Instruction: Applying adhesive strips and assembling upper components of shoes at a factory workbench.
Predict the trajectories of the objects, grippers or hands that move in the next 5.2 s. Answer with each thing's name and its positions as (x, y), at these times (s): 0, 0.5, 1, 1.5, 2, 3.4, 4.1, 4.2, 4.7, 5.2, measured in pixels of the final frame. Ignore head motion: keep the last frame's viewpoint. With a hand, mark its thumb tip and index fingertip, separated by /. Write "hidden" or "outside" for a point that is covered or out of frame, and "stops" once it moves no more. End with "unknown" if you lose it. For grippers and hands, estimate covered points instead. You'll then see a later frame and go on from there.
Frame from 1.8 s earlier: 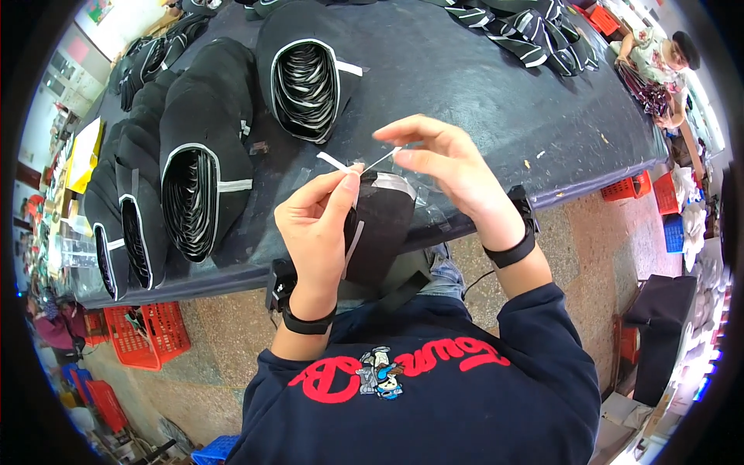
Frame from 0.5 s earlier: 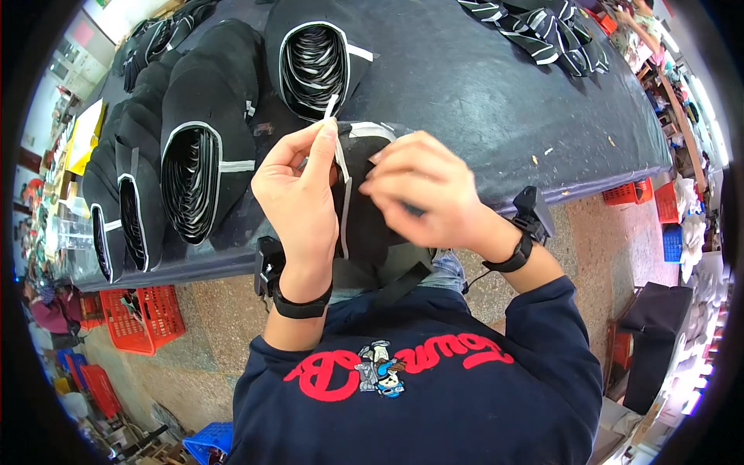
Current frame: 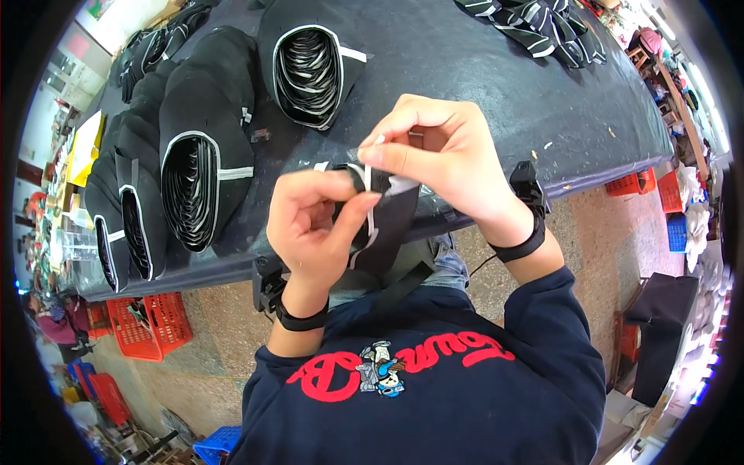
black shoe upper with grey trim: (386, 221) (351, 199) (367, 256) (356, 264) (361, 271) (366, 235) (308, 33) (310, 64) (306, 79) (286, 38)
left hand: (373, 198)/(333, 180) (363, 255)/(338, 255) (349, 269)/(323, 228) (357, 292)/(337, 275) (367, 315)/(352, 298) (320, 271)/(314, 254) (277, 111)/(274, 100) (299, 145)/(296, 135) (346, 174)/(338, 138) (343, 139)/(306, 91)
right hand: (373, 158)/(371, 150) (372, 220)/(370, 213) (390, 248)/(357, 224) (418, 265)/(416, 248) (441, 275)/(437, 260) (439, 220)/(410, 246) (351, 93)/(347, 88) (353, 120)/(349, 115) (330, 67)/(316, 49) (310, 39)/(286, 7)

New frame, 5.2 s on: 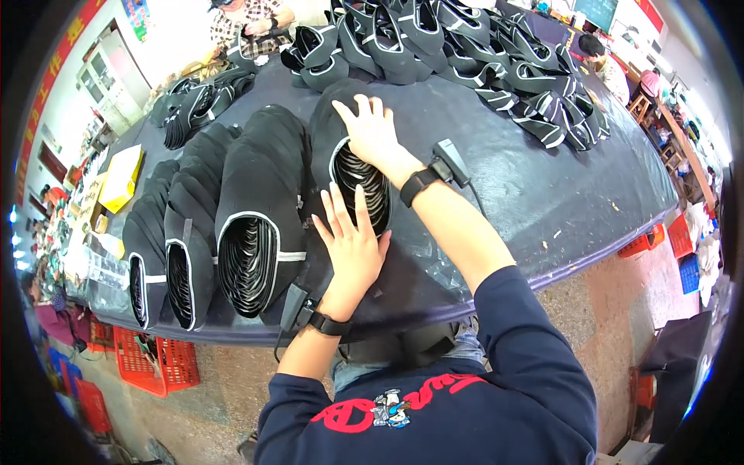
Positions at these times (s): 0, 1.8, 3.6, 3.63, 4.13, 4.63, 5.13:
black shoe upper with grey trim: (343, 139) (362, 118) stops
black shoe upper with grey trim: hidden (456, 205) (433, 229) (435, 225) (451, 214) (451, 216) (440, 230)
left hand: (384, 232)/(357, 189) (451, 299)/(447, 234) (416, 225)/(435, 229) (420, 221)/(440, 225) (427, 194)/(453, 212) (441, 203)/(427, 240) (455, 246)/(447, 210)
right hand: (357, 134)/(337, 101) (425, 283)/(420, 238) (461, 271)/(468, 263) (454, 278)/(460, 269) (453, 276)/(455, 275) (458, 273)/(463, 269) (488, 244)/(480, 231)

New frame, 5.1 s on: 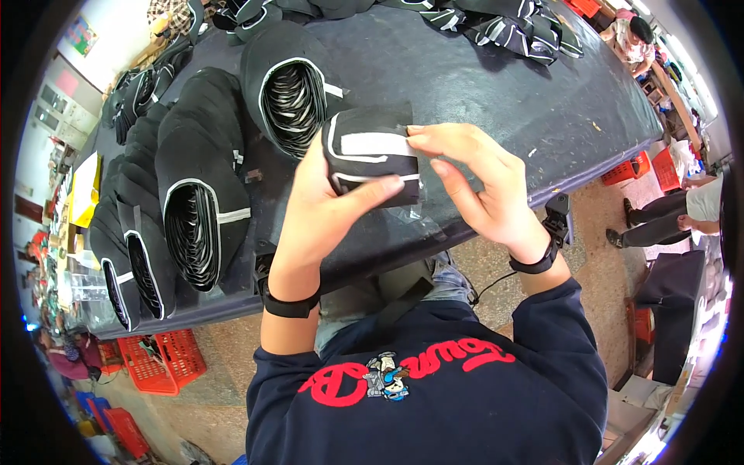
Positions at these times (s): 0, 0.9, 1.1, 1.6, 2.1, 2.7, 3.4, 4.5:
black shoe upper with grey trim: (372, 153) (377, 203) (389, 205) (391, 215) (401, 226) (389, 225) (392, 232) (394, 196)
left hand: (393, 170)/(380, 129) (377, 215)/(390, 179) (387, 220)/(401, 189) (393, 230)/(406, 197) (392, 193)/(397, 204) (372, 197)/(369, 174) (363, 194)/(371, 185) (374, 116)/(377, 117)
right hand: (439, 164)/(421, 146) (422, 213)/(419, 210) (415, 241)/(420, 246) (444, 167)/(447, 162) (432, 158)/(437, 152) (415, 219)/(420, 208) (412, 188)/(397, 159) (395, 170)/(393, 161)

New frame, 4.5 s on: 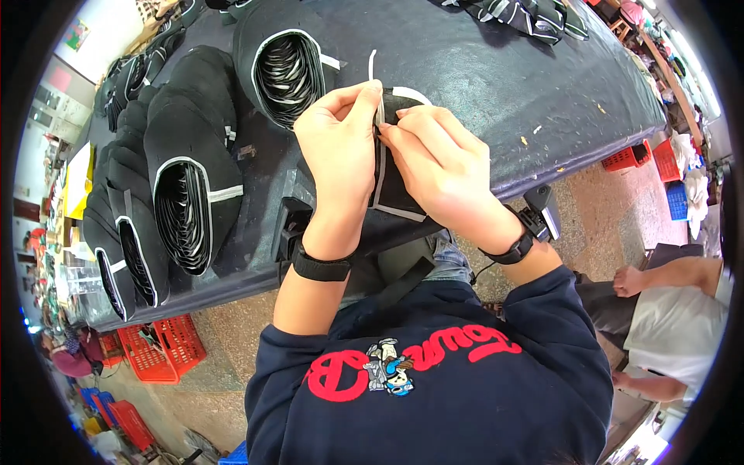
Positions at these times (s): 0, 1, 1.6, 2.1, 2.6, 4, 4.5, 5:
black shoe upper with grey trim: (395, 169) (375, 204) (380, 245) (362, 257) (358, 269) (282, 39) (283, 29) (283, 29)
left hand: (374, 84)/(377, 86) (386, 258)/(357, 250) (367, 286)/(340, 264) (314, 231)/(336, 272) (362, 300)/(328, 298) (317, 148)/(252, 85) unknown
right hand: (396, 140)/(394, 130) (395, 217)/(398, 215) (387, 244)/(367, 219) (402, 261)/(404, 251) (415, 263)/(414, 253) (332, 112)/(322, 91) unknown

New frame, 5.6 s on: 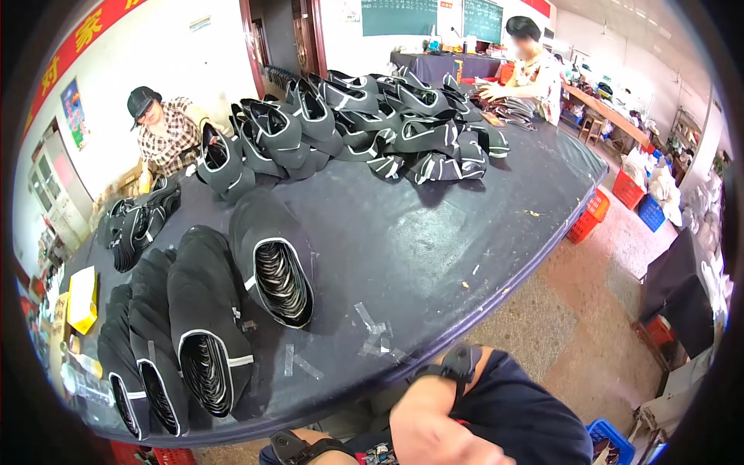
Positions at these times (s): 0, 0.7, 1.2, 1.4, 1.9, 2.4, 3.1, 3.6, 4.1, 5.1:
black shoe upper with grey trim: hidden (444, 171) (420, 222) (407, 283) (348, 302) (302, 305) (310, 305) (298, 306) (291, 309) (296, 334)
loose bunch of black shoe uppers: (442, 157) (442, 157) (431, 175) (422, 208) (426, 231) stops
right hand: outside (429, 173)/(437, 161) (391, 216)/(394, 210) (374, 291)/(363, 277) (456, 454)/outside (349, 372)/(334, 364) (353, 323)/(344, 319) (352, 341)/(348, 338) (334, 352)/(331, 351) (320, 331)/(312, 314)

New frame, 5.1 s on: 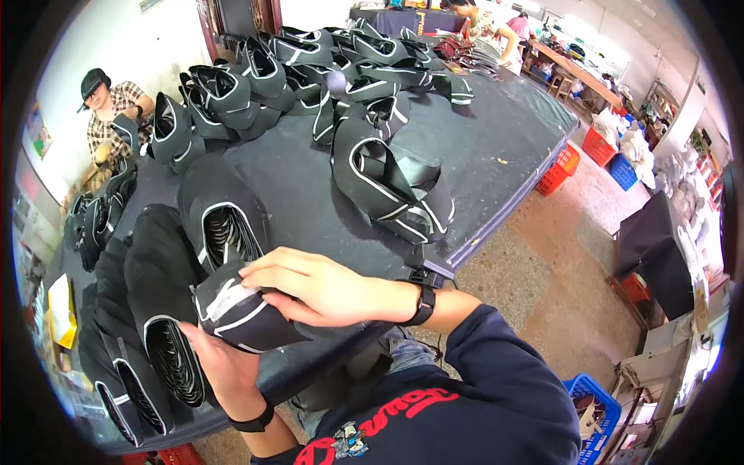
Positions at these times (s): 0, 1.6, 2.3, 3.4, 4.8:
black shoe upper with grey trim: (244, 308) (281, 318) (265, 313) (262, 305) (269, 317)
left hand: (189, 309)/(222, 281) (289, 326)/(290, 328) (264, 315)/(252, 305) (239, 302)/(242, 297) (286, 352)/(250, 354)
right hand: (270, 302)/(257, 283) (281, 268)/(273, 266) (286, 303)/(285, 299) (274, 337)/(263, 329) (267, 316)/(267, 316)

